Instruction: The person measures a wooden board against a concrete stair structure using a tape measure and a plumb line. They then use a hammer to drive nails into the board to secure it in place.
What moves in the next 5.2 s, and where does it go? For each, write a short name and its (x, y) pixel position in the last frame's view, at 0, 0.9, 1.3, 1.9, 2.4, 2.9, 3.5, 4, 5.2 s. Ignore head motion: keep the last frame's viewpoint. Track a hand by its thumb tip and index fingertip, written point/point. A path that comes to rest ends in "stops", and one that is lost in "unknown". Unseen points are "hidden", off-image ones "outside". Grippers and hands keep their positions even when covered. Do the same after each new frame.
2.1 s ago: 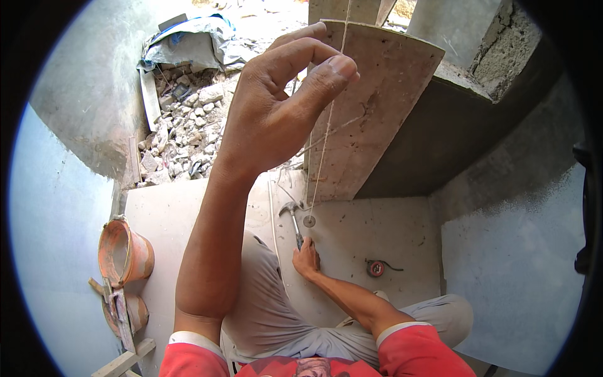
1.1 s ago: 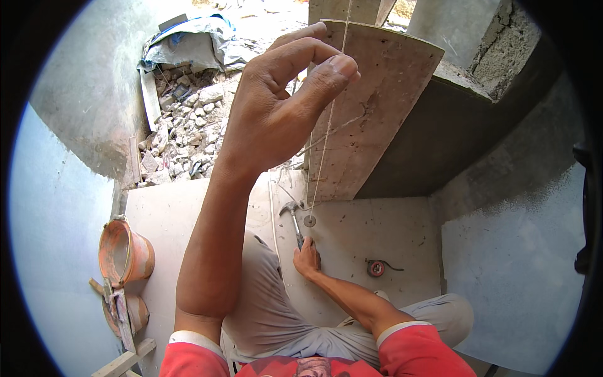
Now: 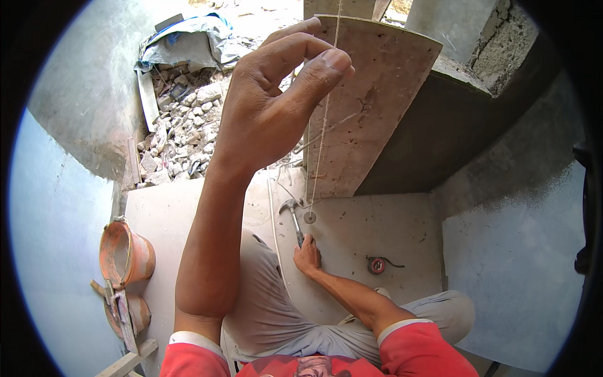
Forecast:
left hand: (342, 64)/(342, 73) (346, 39)/(348, 46) (333, 1)/(337, 22) (343, 8)/(339, 24) (346, 1)/(345, 24) (349, 2)/(349, 23) outside/(354, 21) stops

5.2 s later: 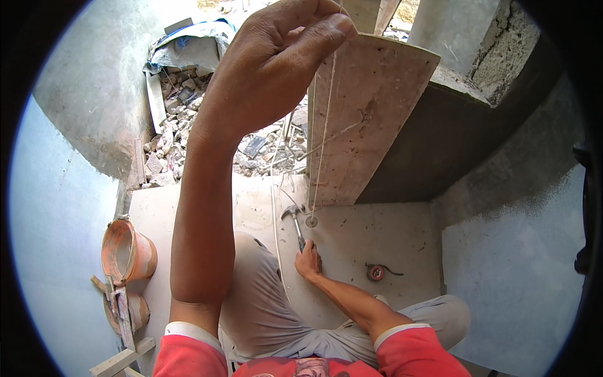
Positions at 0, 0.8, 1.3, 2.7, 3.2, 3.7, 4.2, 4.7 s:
claw hammer with black grip: (298, 229) (298, 229) (298, 229) (298, 229) (298, 229) (299, 229) (298, 229) (305, 244)

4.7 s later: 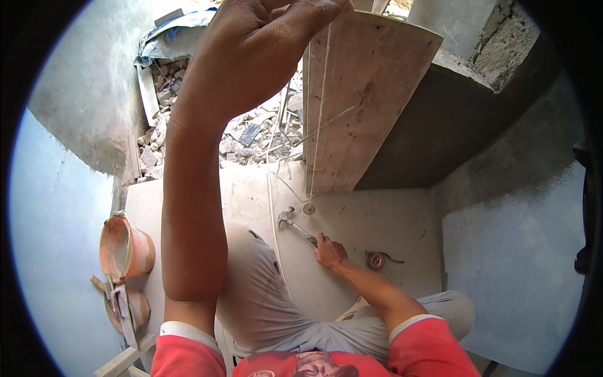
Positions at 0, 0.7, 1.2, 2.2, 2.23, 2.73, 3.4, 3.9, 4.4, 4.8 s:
claw hammer with black grip: (303, 232) (362, 233) (387, 217) (379, 213) stops
right hand: (317, 250)/(321, 240) (382, 236)/(385, 234) (385, 219)/(387, 229) (377, 213)/(378, 223) (377, 213)/(378, 223) (376, 212)/(377, 222) (377, 213)/(377, 223) (379, 216)/(379, 225) stops

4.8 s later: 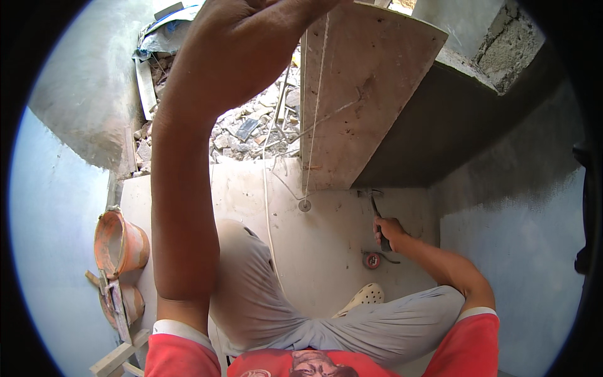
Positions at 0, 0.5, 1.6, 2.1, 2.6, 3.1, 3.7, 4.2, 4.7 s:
claw hammer with black grip: (378, 215) (378, 216) (377, 216) (376, 216) (376, 216) (380, 217) (386, 221) (386, 224) (388, 226)
plumb bob on white string: (304, 205) (305, 206) (304, 205) (305, 205) (305, 206) (325, 190) stops
left hand: outside/(353, 9) outside/(349, 7) outside/(349, 7) outside/(353, 7) outside/(352, 9) outside (310, 89)/(297, 70) (257, 220)/(256, 220) (319, 251)/(320, 248)
right hand: (375, 218)/(376, 227) (375, 218)/(376, 227) (374, 218)/(375, 227) (374, 218)/(374, 226) (373, 217)/(374, 225) (377, 220)/(379, 230) (384, 237)/(391, 233) (389, 246)/(395, 233) (355, 267)/(366, 250)

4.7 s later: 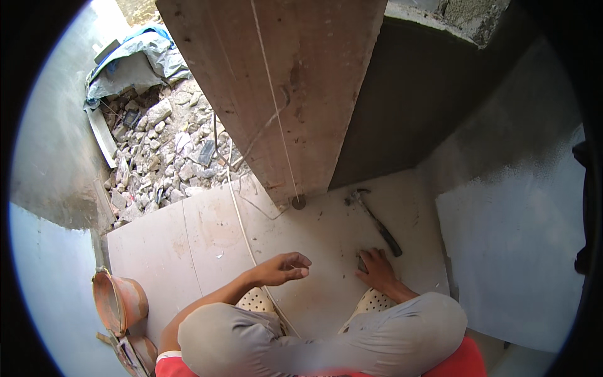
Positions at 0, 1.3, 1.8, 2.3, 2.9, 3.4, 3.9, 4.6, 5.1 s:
tape measure with yellow blade: (363, 264) (78, 182) (120, 105) (136, 95) (152, 89) (148, 91) (103, 99) (148, 92) (158, 83)
left hand: (307, 272)/(308, 265) (104, 175)/(117, 152) (133, 84)/(130, 89) (143, 74)/(140, 81) (145, 77)/(145, 80) (143, 78)/(141, 82) (126, 89)/(124, 101) (146, 79)/(144, 87) (147, 69)/(145, 79)
right hand: (353, 273)/(361, 252) (523, 52)/(513, 51) (509, 83)/(501, 80) (500, 69)/(490, 67) (504, 69)/(493, 66) (501, 66)/(490, 63) (500, 58)/(487, 59) (500, 61)/(493, 62) (500, 62)/(495, 61)

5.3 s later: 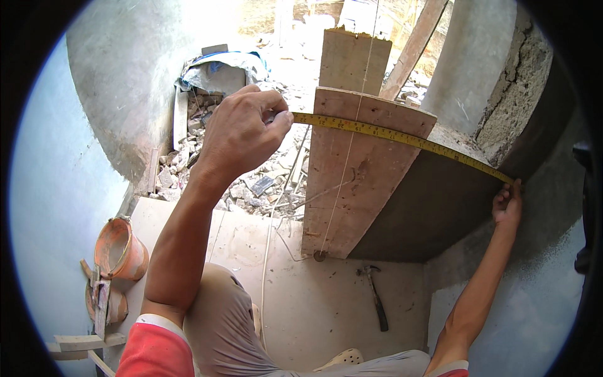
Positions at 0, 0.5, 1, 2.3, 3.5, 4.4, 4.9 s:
tape measure with yellow blade: (272, 119) (272, 113) (270, 112) (270, 112) (263, 247) (276, 250) (279, 250)
left hand: (286, 114)/(276, 116) (285, 109)/(277, 111) (284, 110)/(279, 109) (282, 110)/(279, 110) (270, 250)/(266, 249) (287, 250)/(283, 250) (288, 249)/(284, 249)
right hand: (518, 179)/(513, 179) (517, 179)/(514, 178) (518, 179)/(514, 179) (519, 179)/(513, 181) (414, 266)/(412, 265) (409, 265)/(409, 263) (414, 266)/(413, 264)

